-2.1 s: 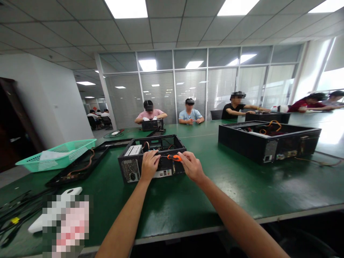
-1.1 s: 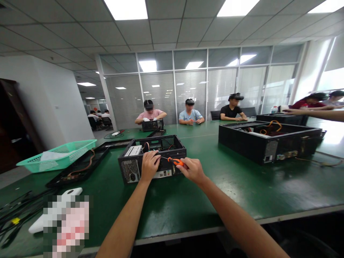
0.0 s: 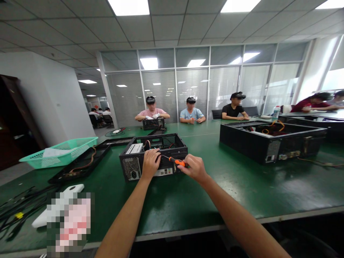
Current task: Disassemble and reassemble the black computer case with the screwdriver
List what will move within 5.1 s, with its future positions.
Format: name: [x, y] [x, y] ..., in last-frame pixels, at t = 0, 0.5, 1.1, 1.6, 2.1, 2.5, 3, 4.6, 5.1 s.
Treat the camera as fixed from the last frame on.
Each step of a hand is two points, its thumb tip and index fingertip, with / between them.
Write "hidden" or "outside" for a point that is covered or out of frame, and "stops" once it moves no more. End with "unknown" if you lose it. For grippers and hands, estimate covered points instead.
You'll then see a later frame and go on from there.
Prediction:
orange-handled screwdriver: [175, 161] [174, 157] [175, 158] [174, 160] [177, 163] [177, 152] [169, 146] [227, 123] [187, 130]
small black computer case: [154, 156] [154, 157] [153, 156] [153, 156] [153, 156] [154, 156] [158, 140] [154, 123] [154, 123]
black computer case with orange and red cables: [270, 140] [270, 140] [270, 140] [270, 140] [270, 140] [270, 140] [270, 140] [256, 145] [216, 156]
left hand: [161, 157]/[162, 155] [161, 157]/[163, 155] [161, 157]/[163, 155] [160, 157]/[163, 155] [163, 155]/[163, 154] [157, 169]/[159, 167] [159, 154]/[161, 154] [179, 187]/[180, 192] [223, 225]/[223, 226]
right hand: [179, 166]/[182, 164] [183, 163]/[177, 155] [181, 163]/[181, 160] [177, 168]/[181, 164] [179, 166]/[178, 163] [180, 161]/[179, 152] [173, 150]/[173, 148] [225, 130]/[226, 132] unknown

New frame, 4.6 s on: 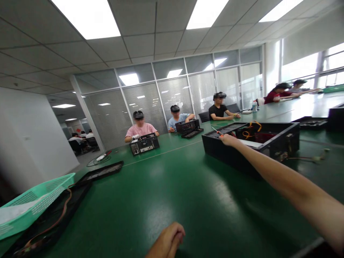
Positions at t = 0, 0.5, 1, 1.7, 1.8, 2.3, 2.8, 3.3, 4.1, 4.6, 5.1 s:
orange-handled screwdriver: [218, 133] [177, 152] [96, 191] [170, 169] [171, 169] [171, 171] [170, 196] [173, 210] [176, 203] [175, 204] [174, 207]
black computer case with orange and red cables: [250, 145] [215, 167] [170, 196] [153, 186] [153, 186] [151, 186] [151, 186] [151, 187] [157, 182] stops
left hand: [183, 237]/[186, 243] outside [189, 240]/[193, 233] [157, 207]/[162, 202] [154, 203]/[158, 199] [150, 197]/[148, 195] [150, 201]/[152, 196] [150, 201]/[151, 197] [158, 194]/[159, 190] stops

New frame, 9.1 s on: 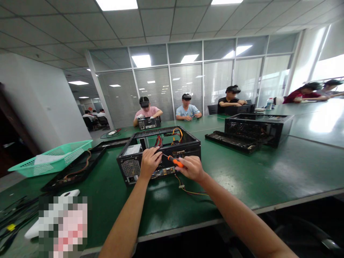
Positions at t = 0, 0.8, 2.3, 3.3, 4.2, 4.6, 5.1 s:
right hand: [176, 169]/[179, 163] [175, 171]/[178, 164] [179, 168]/[177, 162] [177, 169]/[178, 163] [176, 170]/[176, 164] [174, 172]/[179, 167] [188, 163]/[186, 156]

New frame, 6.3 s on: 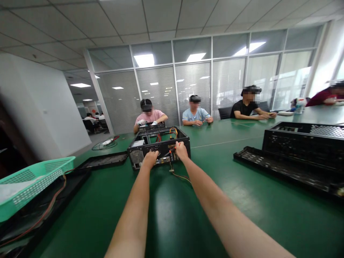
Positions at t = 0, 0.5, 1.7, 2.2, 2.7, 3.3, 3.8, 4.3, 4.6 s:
orange-handled screwdriver: [171, 150] [192, 183] [324, 132] [263, 174] [152, 189] [217, 241] [216, 255] outside outside
black computer case with perforated bare front: [306, 147] [306, 147] [338, 150] [259, 190] [149, 217] [146, 255] stops
black plastic front panel: [288, 174] [288, 174] [288, 174] [219, 243] outside outside outside stops
left hand: [156, 159]/[158, 159] [162, 188]/[163, 190] outside unknown
right hand: [177, 145]/[177, 147] [200, 182]/[200, 187] [324, 140]/[336, 145] [276, 187]/[283, 185] [153, 206]/[168, 195] outside/[223, 253] outside outside outside/[255, 248]

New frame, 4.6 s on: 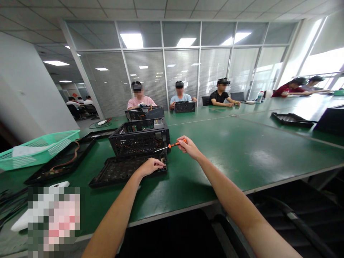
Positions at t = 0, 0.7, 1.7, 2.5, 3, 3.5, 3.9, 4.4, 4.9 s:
orange-handled screwdriver: [172, 145] [173, 154] [169, 153] stops
right hand: [179, 142]/[179, 142] [174, 147]/[175, 149] [172, 145]/[169, 147] [173, 146]/[171, 143] [173, 145]/[172, 143] stops

